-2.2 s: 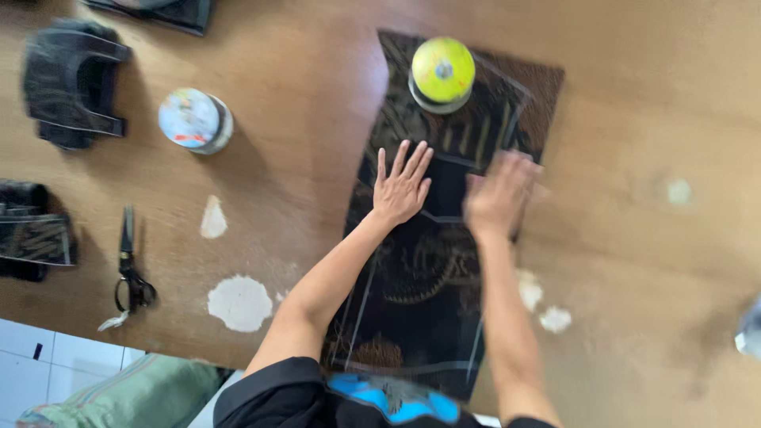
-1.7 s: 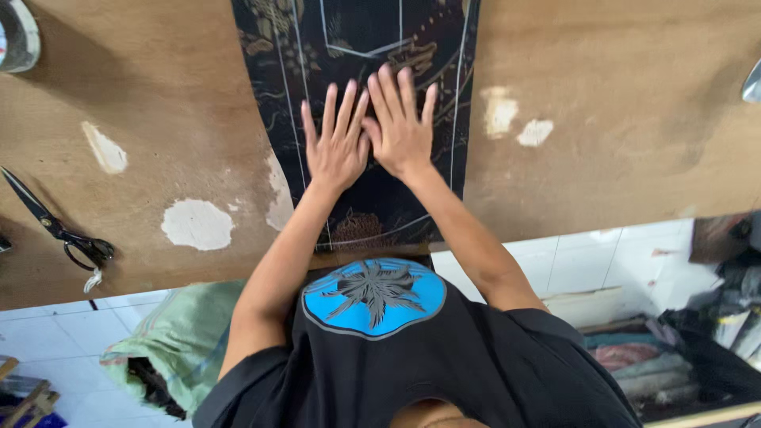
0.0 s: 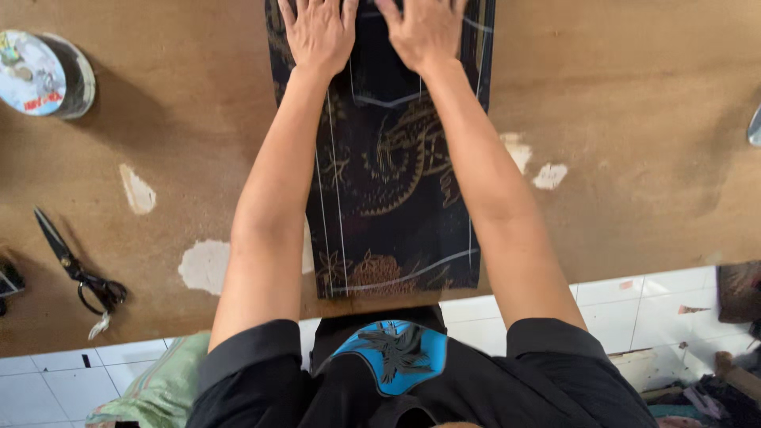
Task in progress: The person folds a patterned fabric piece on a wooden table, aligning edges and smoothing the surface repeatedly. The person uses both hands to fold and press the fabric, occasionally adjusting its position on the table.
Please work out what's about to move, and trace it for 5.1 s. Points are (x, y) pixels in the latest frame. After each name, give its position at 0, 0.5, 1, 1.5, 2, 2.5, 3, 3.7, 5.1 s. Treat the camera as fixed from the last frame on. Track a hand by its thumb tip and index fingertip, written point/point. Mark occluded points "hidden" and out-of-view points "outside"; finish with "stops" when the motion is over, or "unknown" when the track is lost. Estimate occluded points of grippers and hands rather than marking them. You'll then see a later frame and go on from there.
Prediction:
dark patterned batik fabric: (388, 117) (388, 117) (388, 117) (388, 117) (388, 117) (388, 117) (388, 117) (388, 117) (390, 224)

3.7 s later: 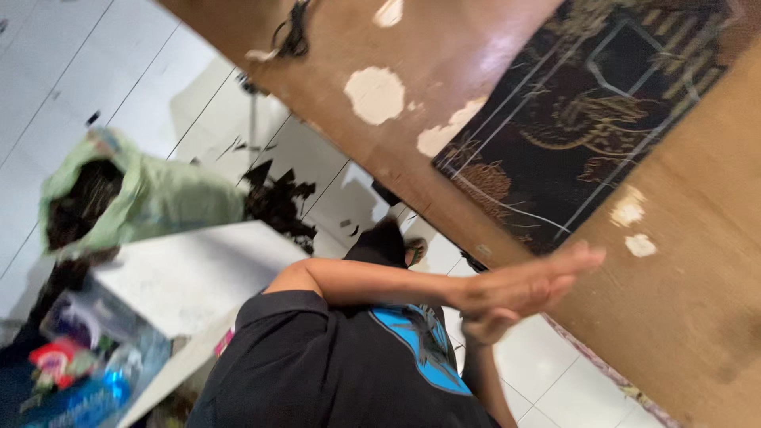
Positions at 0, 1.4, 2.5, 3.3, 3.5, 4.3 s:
dark patterned batik fabric: (601, 107) (495, 197) (508, 208) stops
left hand: (496, 314)/(561, 275) (438, 155)/(436, 146) (434, 147)/(446, 146) (438, 149)/(447, 145) stops
right hand: (499, 319)/(557, 289) (477, 193)/(490, 183) (502, 201)/(498, 195) (502, 200)/(499, 192) stops

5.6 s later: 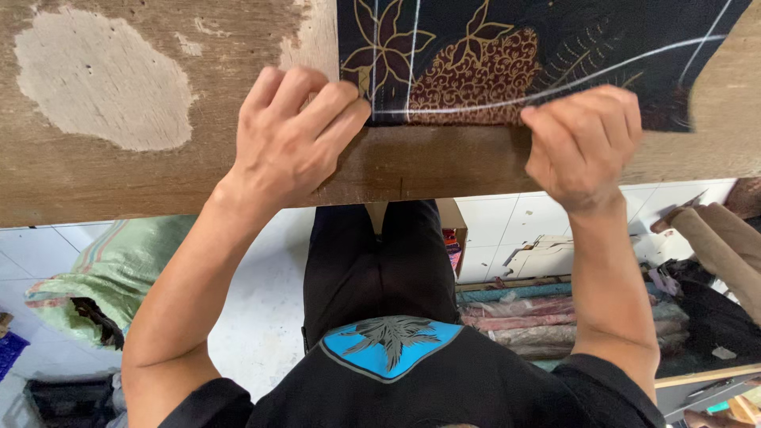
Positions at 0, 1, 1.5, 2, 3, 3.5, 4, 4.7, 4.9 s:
left hand: (350, 114)/(359, 104) (352, 117)/(359, 107) (363, 111)/(342, 110) (352, 119)/(357, 108) (346, 105)/(350, 103) (344, 113)/(338, 117) (336, 104)/(336, 117) (346, 106)/(347, 106) (346, 105)/(349, 107)
right hand: (531, 108)/(521, 103) (534, 106)/(520, 106) (504, 123)/(523, 113) (540, 107)/(529, 108) (526, 103)/(537, 102) (534, 108)/(535, 113) (522, 119)/(534, 115) (527, 103)/(542, 101) (526, 102)/(542, 101)

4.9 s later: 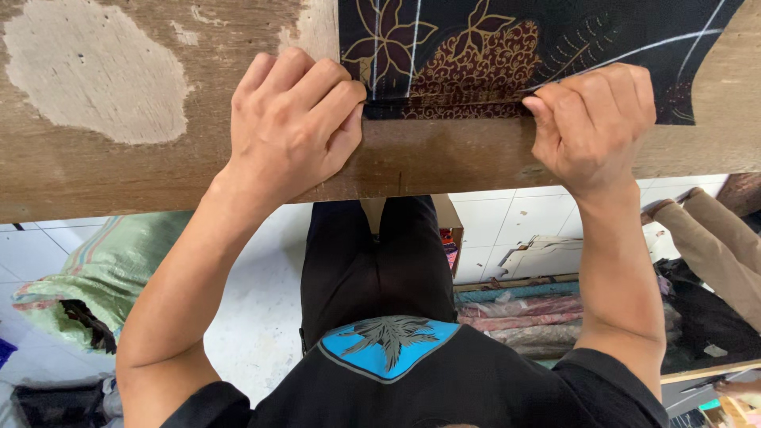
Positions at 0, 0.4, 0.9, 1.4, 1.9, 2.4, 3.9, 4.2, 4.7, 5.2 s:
left hand: (346, 100)/(349, 102) (337, 113)/(349, 102) (349, 99)/(342, 110) (354, 111)/(347, 96) (344, 105)/(352, 101) (344, 115)/(342, 112) (351, 101)/(343, 108) (350, 95)/(340, 105) (344, 94)/(341, 106) (351, 105)/(352, 95)
right hand: (528, 98)/(544, 97) (562, 117)/(551, 107) (540, 106)/(537, 110) (533, 93)/(549, 96) (586, 105)/(579, 105) (574, 107)/(564, 110) (559, 105)/(554, 108) (556, 104)/(551, 109) (559, 108)/(553, 108) (537, 95)/(558, 93)

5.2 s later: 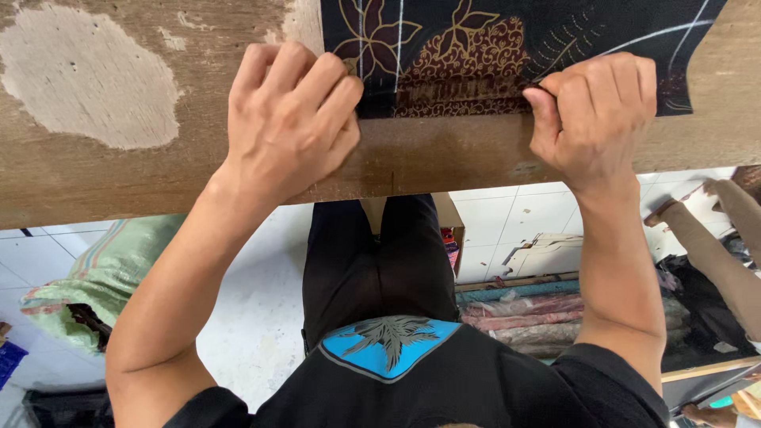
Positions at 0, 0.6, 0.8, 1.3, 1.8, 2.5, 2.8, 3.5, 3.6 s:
dark patterned batik fabric: (509, 50) (510, 52) (511, 53) (508, 52) (513, 50) (504, 53) (511, 55) outside outside
left hand: (341, 105)/(342, 95) (344, 103)/(335, 109) (329, 105)/(333, 107) (348, 118)/(351, 99) (358, 107)/(351, 88) (354, 91)/(349, 82) (346, 92)/(343, 86) (424, 33)/outside (436, 39)/outside
right hand: (528, 93)/(550, 91) (544, 102)/(543, 106) (537, 113)/(545, 105) (533, 99)/(544, 94) (533, 92)/(555, 85) (554, 97)/(557, 92) (554, 100)/(560, 95) (547, 48)/outside (661, 34)/outside

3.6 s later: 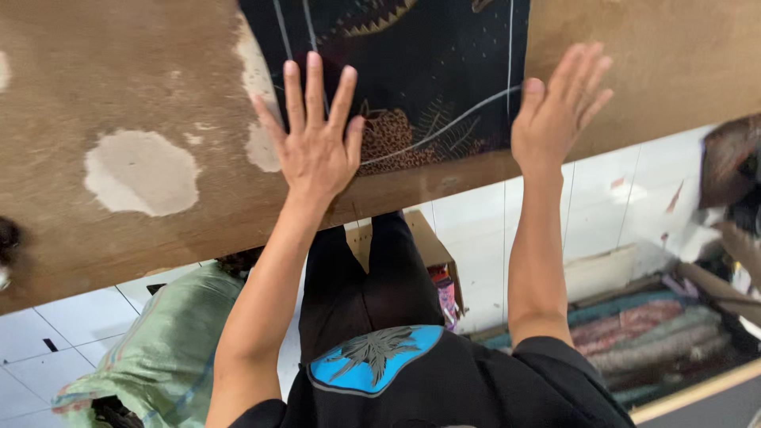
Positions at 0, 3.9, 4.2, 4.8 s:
right hand: (521, 78)/(567, 36) outside outside unknown

